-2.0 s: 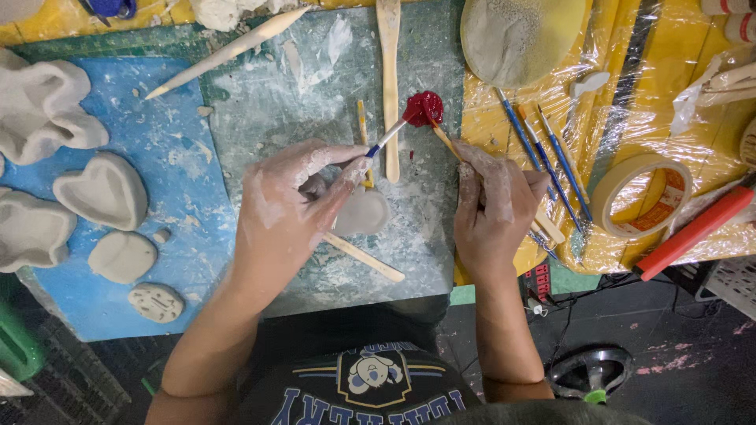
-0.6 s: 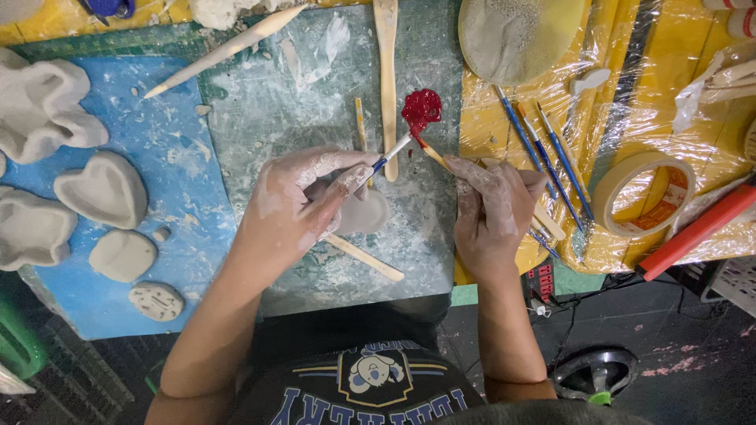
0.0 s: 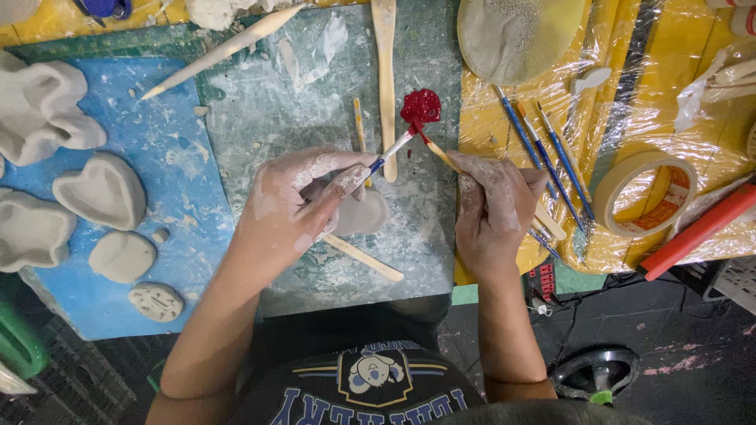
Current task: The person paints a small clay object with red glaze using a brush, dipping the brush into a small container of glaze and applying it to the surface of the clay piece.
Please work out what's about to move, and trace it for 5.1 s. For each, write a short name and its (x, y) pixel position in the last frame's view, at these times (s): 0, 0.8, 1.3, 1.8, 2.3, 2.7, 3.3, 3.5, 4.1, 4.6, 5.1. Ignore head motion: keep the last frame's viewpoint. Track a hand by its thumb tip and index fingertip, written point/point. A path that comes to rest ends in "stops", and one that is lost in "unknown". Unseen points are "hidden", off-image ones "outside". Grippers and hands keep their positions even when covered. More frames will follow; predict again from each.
blue-handled flat paintbrush: (376, 165) (359, 145) (357, 146) (344, 153) outside outside outside hidden (300, 163) (347, 143) (346, 143)
left hand: (354, 182)/(370, 158) (345, 169)/(355, 141) (337, 174)/(351, 136) (331, 169)/(344, 143) outside outside outside unknown
right hand: (466, 169)/(455, 159) (464, 172)/(451, 158) (460, 171)/(447, 158) (463, 168)/(471, 159) (453, 165)/(460, 157) (450, 167)/(455, 158) (454, 168)/(461, 158) (457, 168)/(464, 158) (464, 172)/(469, 167) (447, 173)/(452, 169) (450, 168)/(456, 165)

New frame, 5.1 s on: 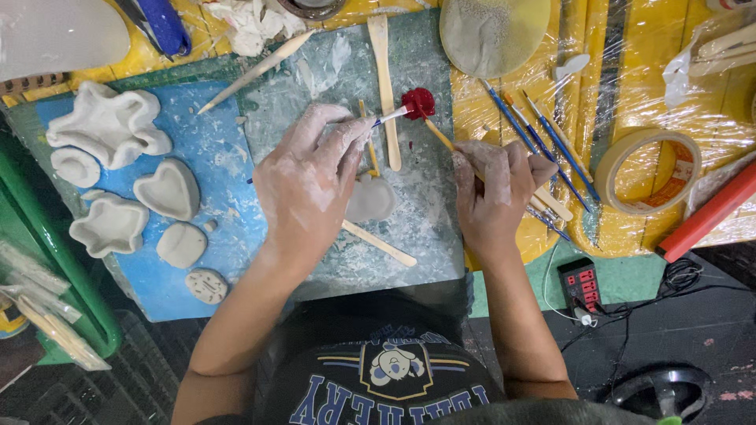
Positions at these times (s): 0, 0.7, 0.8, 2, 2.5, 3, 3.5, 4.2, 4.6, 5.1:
yellow-handled paintbrush: (456, 151) (450, 158) (449, 159) (455, 150) (454, 150) (455, 156) (447, 154) (445, 160) (453, 150) (442, 159)
right hand: (459, 154)/(463, 150) (452, 163)/(458, 154) (452, 163)/(457, 154) (462, 154)/(464, 151) (457, 154)/(462, 151) (458, 159)/(463, 153) (452, 163)/(456, 153) (447, 171)/(449, 163) (460, 163)/(459, 154) (449, 167)/(450, 161)

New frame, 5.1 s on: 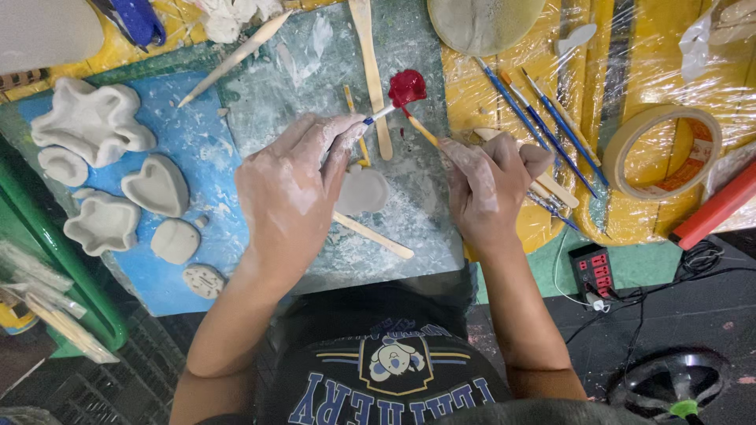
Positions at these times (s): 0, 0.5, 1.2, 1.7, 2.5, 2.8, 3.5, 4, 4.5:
blue-handled flat paintbrush: (360, 125) (357, 126) (277, 157) outside outside (234, 168) (335, 141) (335, 137) (331, 135)
yellow-handled paintbrush: (439, 145) (449, 139) (456, 138) (449, 153) (446, 145) (449, 152) (441, 151) (435, 155) (429, 156)
left hand: (357, 139)/(354, 120) (348, 145)/(349, 120) (283, 176)/(275, 140) outside outside (232, 183)/(219, 165) (328, 160)/(322, 147) (325, 157)/(321, 142) (322, 151)/(322, 134)
right hand: (447, 153)/(447, 147) (460, 153)/(456, 142) (461, 145)/(462, 144) (455, 160)/(458, 155) (458, 158)/(455, 154) (458, 162)/(459, 156) (449, 155)/(449, 153) (437, 158)/(442, 152) (433, 160)/(434, 155)

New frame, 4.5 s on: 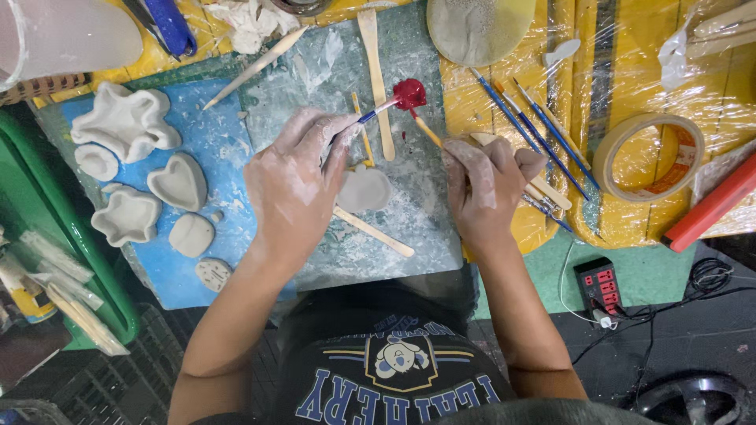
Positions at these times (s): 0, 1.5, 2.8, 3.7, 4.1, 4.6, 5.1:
blue-handled flat paintbrush: (359, 122) (353, 115) (342, 100) (342, 102) stops
yellow-handled paintbrush: (445, 149) (441, 145) (446, 133) (443, 137) (443, 138) (443, 134) (448, 132)
left hand: (350, 136)/(351, 120) (348, 130)/(342, 114) (336, 119)/(329, 94) (338, 121)/(330, 97) stops
right hand: (449, 153)/(450, 147) (444, 149)/(446, 143) (453, 143)/(452, 131) (455, 147)/(445, 136) (450, 147)/(447, 136) (447, 139)/(445, 129) (454, 136)/(454, 128)

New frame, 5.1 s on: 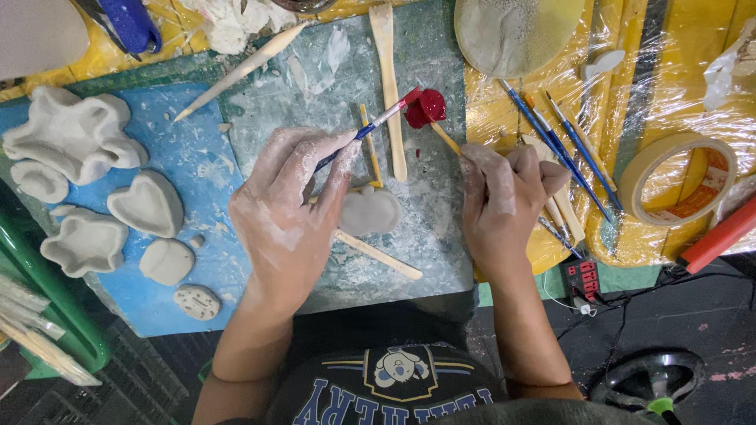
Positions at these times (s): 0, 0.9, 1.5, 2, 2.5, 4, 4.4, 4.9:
yellow-handled paintbrush: (462, 155) (464, 158) (477, 170) (462, 166) (459, 166) (458, 162) (471, 150) (482, 151)
right hand: (468, 159)/(469, 152) (467, 162)/(470, 159) (486, 177)/(484, 169) (471, 175)/(465, 170) (467, 178)/(464, 167) (467, 173)/(462, 170) (475, 157)/(475, 154) (486, 150)/(489, 150)

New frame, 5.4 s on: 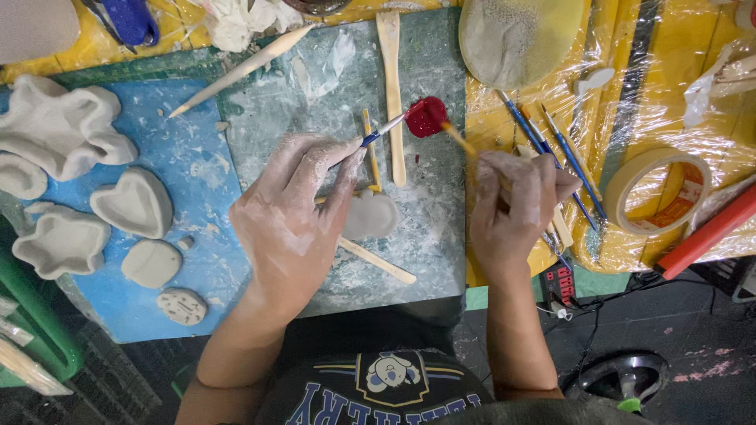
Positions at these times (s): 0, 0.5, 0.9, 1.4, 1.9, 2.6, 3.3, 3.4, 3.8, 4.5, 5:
blue-handled flat paintbrush: (364, 143) (365, 142) (369, 144) (369, 145) (369, 144) (369, 145) (370, 145) (370, 144) (370, 150) (377, 150) (379, 149)
yellow-handled paintbrush: (477, 156) (470, 161) (471, 153) (473, 156) (472, 157) (469, 157) (473, 154) (464, 166) (465, 169) (462, 165) (458, 163)
left hand: (354, 165)/(347, 145) (356, 163)/(347, 145) (360, 164)/(354, 146) (360, 165)/(354, 146) (361, 166)/(355, 147) (358, 166)/(352, 147) (360, 166)/(354, 148) (360, 167)/(354, 148) (365, 170)/(357, 151) (370, 177)/(362, 155) (370, 176)/(367, 154)
right hand: (486, 159)/(485, 157) (477, 166)/(478, 163) (476, 161)/(477, 157) (480, 161)/(481, 157) (475, 163)/(477, 161) (473, 162)/(476, 158) (476, 163)/(479, 161) (469, 174)/(471, 170) (470, 177)/(473, 171) (466, 173)/(466, 166) (464, 177)/(462, 165)

